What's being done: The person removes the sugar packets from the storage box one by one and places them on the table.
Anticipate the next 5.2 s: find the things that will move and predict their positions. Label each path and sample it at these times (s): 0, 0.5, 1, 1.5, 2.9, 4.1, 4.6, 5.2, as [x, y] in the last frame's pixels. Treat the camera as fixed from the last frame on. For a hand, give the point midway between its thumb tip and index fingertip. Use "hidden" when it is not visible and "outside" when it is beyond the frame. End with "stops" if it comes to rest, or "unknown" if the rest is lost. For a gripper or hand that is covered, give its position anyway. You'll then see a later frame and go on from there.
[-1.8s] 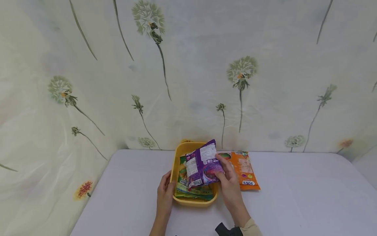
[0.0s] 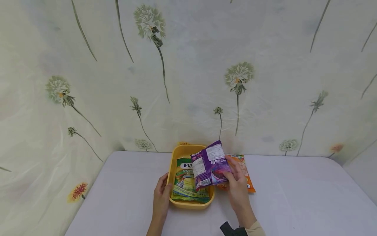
purple candy packet: [210, 165] [215, 164] [218, 164] [222, 164] [237, 162] [248, 163] [252, 164] [255, 165]
right hand: [231, 161] [236, 160] [239, 159] [243, 159] [259, 158] [269, 160] [273, 160] [275, 161]

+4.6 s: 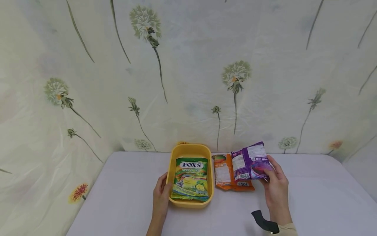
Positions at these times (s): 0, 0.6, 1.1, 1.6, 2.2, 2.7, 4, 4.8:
purple candy packet: [251, 162] [254, 163] [255, 164] [261, 165] [262, 167] [263, 169] [262, 173] [263, 173]
right hand: [271, 158] [274, 159] [275, 160] [282, 162] [283, 165] [284, 170] [285, 176] [287, 171]

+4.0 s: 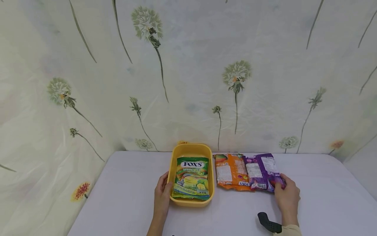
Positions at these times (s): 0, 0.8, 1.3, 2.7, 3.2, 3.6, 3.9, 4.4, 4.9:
right hand: [286, 175] [288, 171] [281, 165] [246, 161] [237, 160] [224, 161] [213, 164] [201, 169] [199, 168]

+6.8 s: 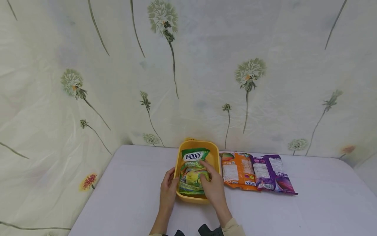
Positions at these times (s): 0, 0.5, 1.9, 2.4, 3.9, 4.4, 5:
green Fox's candy packet: [194, 172] [195, 169] [214, 174] [217, 175] [226, 178] [229, 181] [235, 185]
right hand: [206, 165] [210, 163] [233, 166] [236, 166] [246, 169] [250, 173] [255, 178]

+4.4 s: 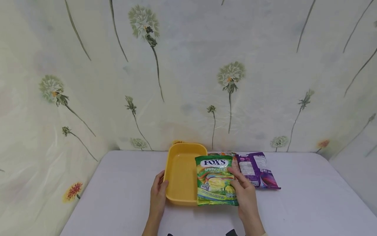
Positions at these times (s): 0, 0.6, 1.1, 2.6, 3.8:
green Fox's candy packet: [216, 180] [223, 184] [226, 186] [231, 196] [232, 199]
right hand: [236, 172] [241, 175] [245, 177] [249, 188] [255, 186]

